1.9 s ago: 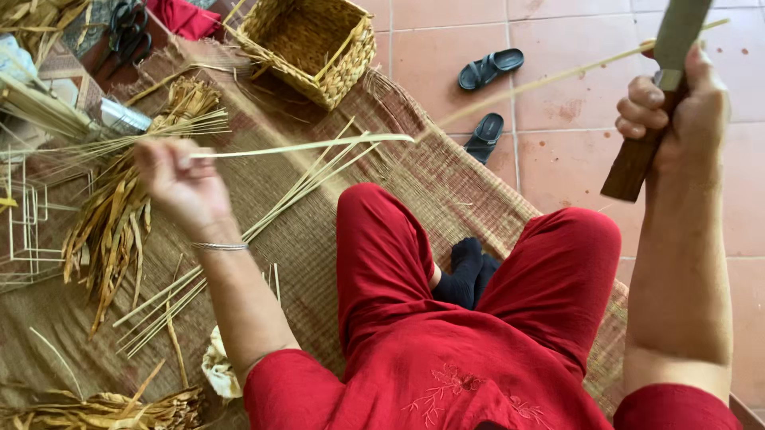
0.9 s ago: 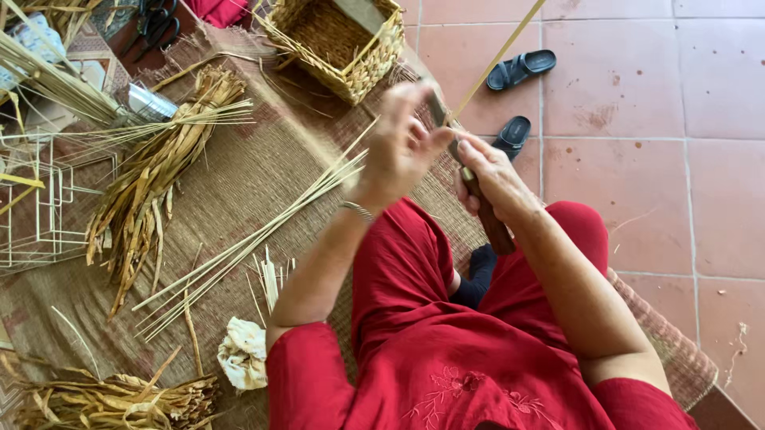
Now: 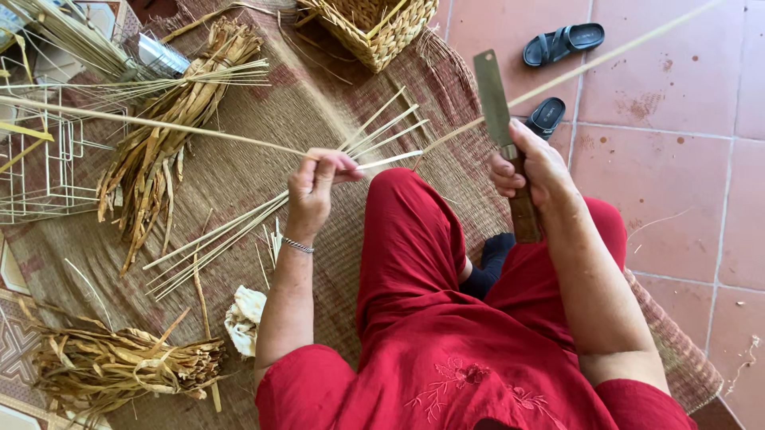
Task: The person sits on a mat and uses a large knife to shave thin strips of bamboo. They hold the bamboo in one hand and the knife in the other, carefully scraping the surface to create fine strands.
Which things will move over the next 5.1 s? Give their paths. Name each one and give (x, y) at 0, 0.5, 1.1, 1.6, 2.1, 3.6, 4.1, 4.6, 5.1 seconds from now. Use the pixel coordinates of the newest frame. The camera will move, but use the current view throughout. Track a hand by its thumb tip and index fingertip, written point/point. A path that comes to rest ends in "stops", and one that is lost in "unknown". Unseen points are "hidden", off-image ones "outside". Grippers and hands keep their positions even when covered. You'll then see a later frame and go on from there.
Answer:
large knife with wooden handle: (507, 146) (469, 205) (543, 110) (523, 105) (522, 115) (497, 74) (597, 30) (519, 88) (505, 126)
long yellowish bamboo strip: (562, 79) (545, 75) (558, 78) (427, 113) (523, 85) (417, 79) (374, 106) (279, 95) (160, 88)
pale thin bamboo strip: (215, 134) (240, 139) (280, 313) hidden hidden hidden hidden hidden hidden
left hand: (331, 158)/(343, 164) (361, 139)/(374, 143) (486, 128)/(486, 101) (488, 139)/(466, 84) (462, 146)/(456, 146) (350, 211)/(346, 218) (311, 210)/(310, 215) (267, 165)/(270, 158) (96, 95)/(86, 81)
right hand: (514, 119)/(499, 131) (447, 149)/(436, 142) (562, 95)/(524, 86) (516, 107)/(521, 81) (508, 131)/(533, 104) (496, 88)/(508, 74) (593, 35)/(607, 32) (538, 77)/(501, 74) (517, 124)/(488, 96)

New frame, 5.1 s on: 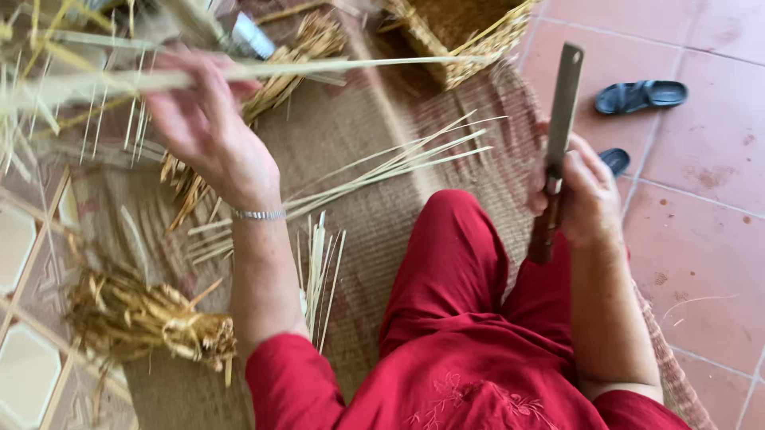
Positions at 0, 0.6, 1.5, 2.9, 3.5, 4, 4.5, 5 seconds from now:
large knife with wooden handle: (556, 158) (519, 175) (688, 273) (649, 276) (647, 286) (643, 286) (644, 287) (636, 278)
long yellowish bamboo strip: (251, 72) (523, 136) (539, 187) (486, 170) (491, 167) (487, 167) (496, 165) (493, 173)
left hand: (200, 70)/(193, 57) (436, 154)/(447, 155) (484, 182)/(483, 178) (614, 223)/(613, 215) (614, 230)/(617, 221) (615, 235)/(615, 224) (621, 237)/(615, 228) (611, 239)/(615, 226)
right hand: (568, 158)/(544, 126) (524, 170)/(517, 135) (722, 239)/(735, 197) (699, 275)/(628, 209) (692, 289)/(631, 224) (685, 284)/(625, 226) (685, 293)/(626, 231) (676, 287)/(630, 241)

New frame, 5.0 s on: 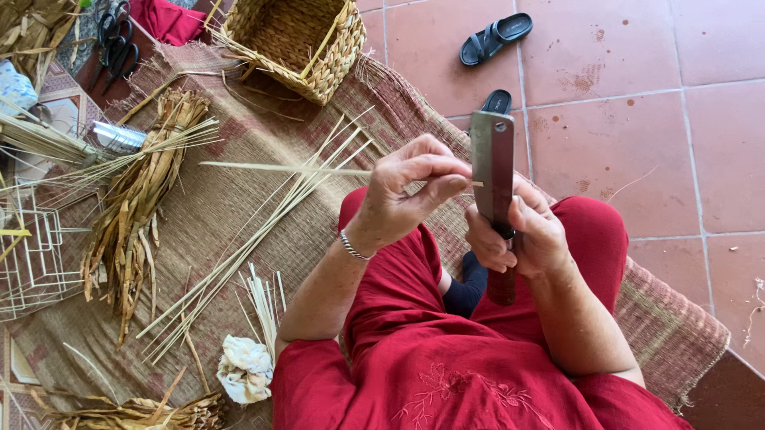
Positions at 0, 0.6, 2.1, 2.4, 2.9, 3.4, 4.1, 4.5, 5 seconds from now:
large knife with wooden handle: (496, 210) (492, 216) (503, 191) (532, 193) (501, 201) (502, 189) (529, 161) (494, 155) (457, 211)
long yellowish bamboo strip: (341, 172) (350, 170) (345, 200) (347, 190) (370, 196) (368, 195) (382, 146) (394, 138) (469, 139)
pale thin bamboo strip: hidden hidden hidden hidden hidden hidden (287, 150) (358, 115) (313, 114)
left hand: (463, 186)/(463, 173) (455, 191)/(442, 189) (428, 171)/(435, 163) (430, 163)/(430, 157) (474, 166)/(453, 130) (490, 157)/(488, 150) (171, 149)/(200, 154) (303, 115)/(320, 110) (467, 129)/(449, 84)
right hand: (525, 205)/(480, 180) (521, 204)/(460, 185) (534, 175)/(474, 148) (567, 163)/(505, 128) (517, 171)/(474, 163) (519, 158)/(484, 161) (549, 118)/(511, 118) (510, 115)/(474, 123) (451, 152)/(438, 164)

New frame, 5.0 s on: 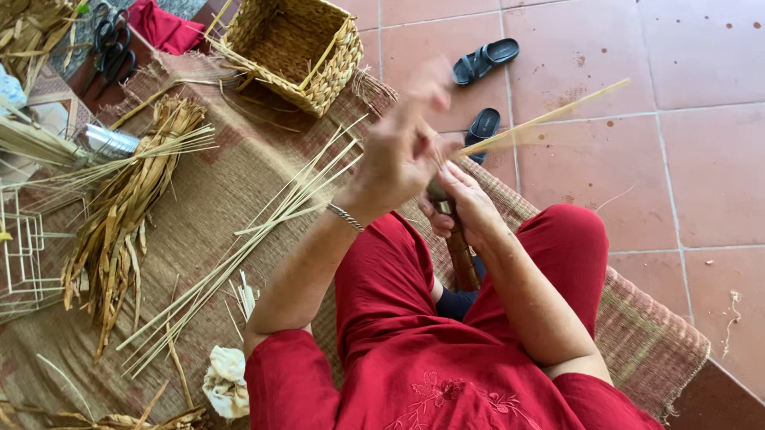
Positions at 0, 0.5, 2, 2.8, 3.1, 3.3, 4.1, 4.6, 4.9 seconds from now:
large knife with wooden handle: (449, 221) (456, 181) (430, 201) (434, 165) (412, 157) (383, 182) (351, 193) (368, 182) (352, 210)
long yellowish bamboo strip: (460, 153) (415, 156) (438, 132) (441, 124) (384, 127) (386, 115) (357, 123) (375, 120) (361, 112)
pale thin bamboo strip: (307, 126) (283, 124) (323, 81) (161, 211) (151, 214) (146, 209) (121, 210) (146, 282) (147, 276)
left hand: (461, 143)/(443, 100) (351, 142)/(364, 144) (389, 130)/(388, 133) (237, 183)/(251, 181) (237, 180)/(253, 177) (245, 173)/(262, 169) (301, 175)/(303, 171) (267, 214)/(271, 206) (267, 206)/(272, 197)
right hand: (444, 165)/(431, 176) (462, 145)/(439, 152) (406, 153)/(399, 169) (429, 129)/(414, 145) (416, 123)/(402, 150) (381, 148)/(372, 162) (340, 166)/(336, 177) (359, 155)/(354, 165) (330, 186)/(324, 182)

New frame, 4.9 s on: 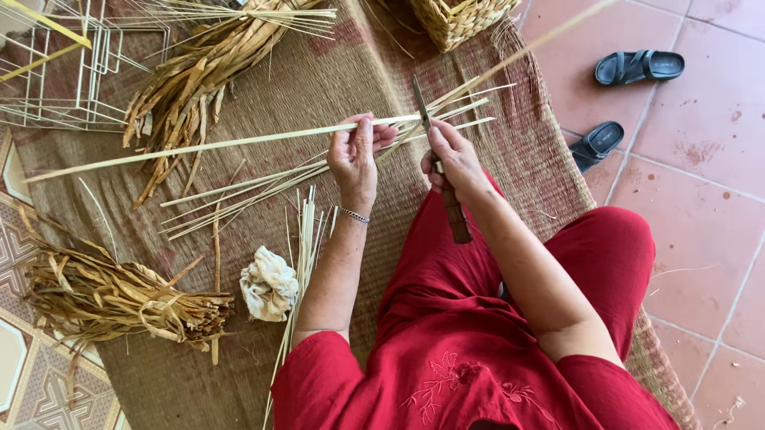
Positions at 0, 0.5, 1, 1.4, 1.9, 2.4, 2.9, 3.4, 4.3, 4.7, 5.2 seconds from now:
large knife with wooden handle: (440, 165) (507, 86) (554, 105) (635, 126) (737, 98) outside (760, 145) (616, 189) (764, 275) (753, 265) (699, 243)
long yellowish bamboo strip: (508, 62) (468, 47) (569, 29) (662, 39) (698, 69) (641, 105) (552, 151) (660, 108) (753, 229) (739, 230) (706, 213)
pale thin bamboo strip: (227, 143) (552, 214) stops
left hand: (363, 122)/(370, 115) (496, 134)/(499, 110) (497, 110)/(491, 100) (549, 117)/(546, 104) (569, 137)/(573, 127) (540, 168)/(541, 162) (469, 159)/(467, 157) (539, 147)/(541, 143) (573, 201)/(571, 200) (571, 215)/(567, 216) (571, 219)/(581, 217)
right hand: (433, 129)/(423, 121) (472, 72)/(480, 36) (527, 112)/(558, 61) (601, 128)/(626, 113) (710, 98)/(738, 90) outside outside (632, 177)/(630, 144) outside outside (708, 229)/(714, 215)

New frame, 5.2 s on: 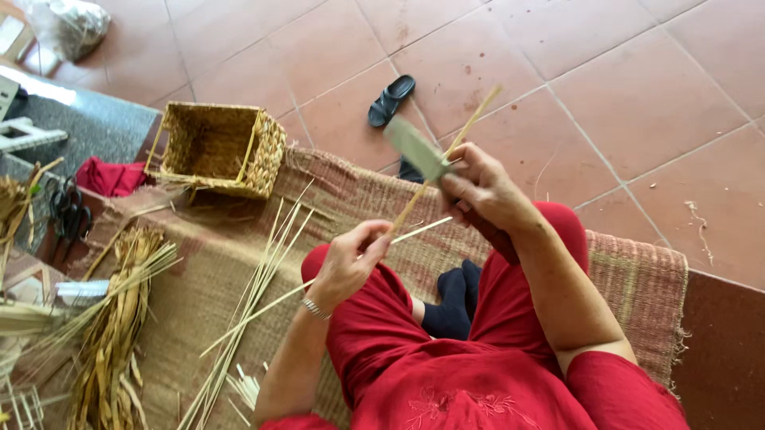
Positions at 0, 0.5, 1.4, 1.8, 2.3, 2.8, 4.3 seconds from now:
large knife with wooden handle: (452, 189) (428, 205) (426, 188) (439, 189) (495, 185) (416, 216) (433, 205)
long yellowish bamboo strip: (438, 171) (425, 171) (397, 216) (372, 197) (429, 147) (394, 137) (384, 104)
left hand: (384, 240)/(390, 232) (394, 226)/(399, 230) (366, 264)/(371, 268) (353, 251)/(358, 251) (337, 251)/(340, 248) (358, 223)/(357, 218) (336, 232)/(339, 226)
right hand: (443, 179)/(441, 169) (421, 196)/(418, 188) (425, 183)/(424, 137) (429, 173)/(419, 140) (477, 135)/(465, 111) (410, 200)/(391, 179) (429, 188)/(413, 168)

